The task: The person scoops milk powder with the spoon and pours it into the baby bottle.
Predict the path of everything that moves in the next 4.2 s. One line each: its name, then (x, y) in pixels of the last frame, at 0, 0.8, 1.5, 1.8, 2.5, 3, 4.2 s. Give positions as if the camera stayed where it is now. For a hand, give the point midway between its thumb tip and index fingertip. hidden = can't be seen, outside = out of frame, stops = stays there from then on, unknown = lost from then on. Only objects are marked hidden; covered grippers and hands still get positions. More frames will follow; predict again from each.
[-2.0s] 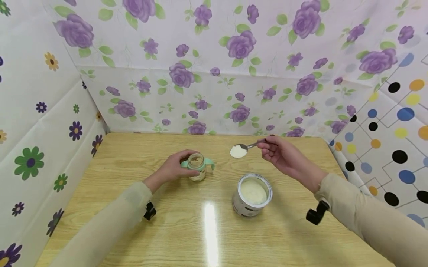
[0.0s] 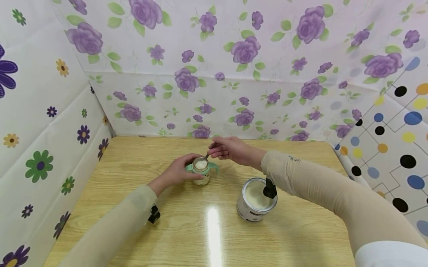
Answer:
brown long-handled spoon: (208, 154) (207, 157) (208, 158) (209, 158) (208, 154) (227, 147) (268, 186)
right hand: (209, 143) (206, 150) (210, 153) (210, 153) (208, 143) (237, 136) (275, 176)

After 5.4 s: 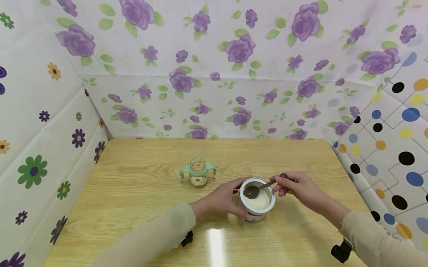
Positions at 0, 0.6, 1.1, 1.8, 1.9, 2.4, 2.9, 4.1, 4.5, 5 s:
brown long-handled spoon: (263, 187) (269, 185) (263, 194) (263, 197) (263, 197) (266, 188) stops
right hand: (270, 178) (275, 179) (266, 189) (267, 188) (268, 187) (274, 181) stops

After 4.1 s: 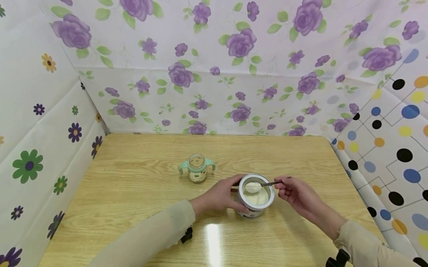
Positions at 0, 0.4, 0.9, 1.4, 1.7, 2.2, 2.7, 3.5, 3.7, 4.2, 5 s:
brown long-handled spoon: (265, 185) (265, 185) (265, 187) (266, 187) (266, 187) (267, 186) (266, 187) (267, 187) (267, 187) (267, 188) (269, 167)
left hand: (248, 192) (248, 192) (248, 192) (248, 192) (248, 192) (247, 192) (230, 178) (196, 158) (196, 160) stops
right hand: (275, 179) (275, 178) (275, 177) (275, 177) (275, 177) (275, 177) (275, 177) (276, 177) (276, 177) (277, 178) (279, 158)

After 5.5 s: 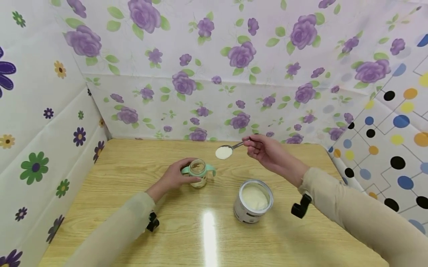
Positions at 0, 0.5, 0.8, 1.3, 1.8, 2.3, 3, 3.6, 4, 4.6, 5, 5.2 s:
brown long-handled spoon: (234, 147) (212, 151) (208, 154) (205, 156) (203, 159) (203, 160) (206, 161) (206, 161) (205, 159) (207, 156) (225, 149) (244, 152)
right hand: (244, 137) (220, 139) (214, 143) (208, 145) (204, 146) (203, 148) (206, 155) (208, 155) (206, 152) (209, 145) (233, 137) (253, 143)

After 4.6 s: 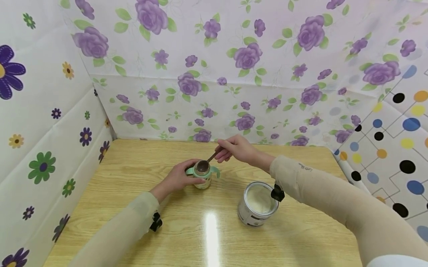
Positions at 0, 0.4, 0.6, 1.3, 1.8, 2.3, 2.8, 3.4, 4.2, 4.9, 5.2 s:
brown long-handled spoon: (211, 157) (230, 150) (249, 154) (272, 187) (269, 190) (268, 191) (270, 189) (271, 189) (273, 200) (273, 197) (274, 195)
left hand: (203, 169) (202, 169) (202, 169) (203, 170) (201, 165) (224, 168) (250, 191) (254, 198) unknown
right hand: (214, 147) (238, 139) (258, 144) (278, 176) (275, 183) (272, 183) (272, 184) (271, 188) (272, 196) (277, 188) (281, 187)

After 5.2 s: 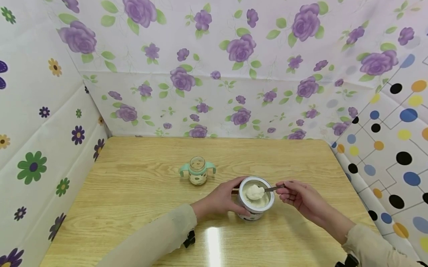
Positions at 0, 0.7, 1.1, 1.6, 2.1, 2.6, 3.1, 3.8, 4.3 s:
left hand: (249, 194) (248, 194) (249, 193) (248, 193) (249, 193) (249, 193) (249, 193) (220, 165) (195, 158)

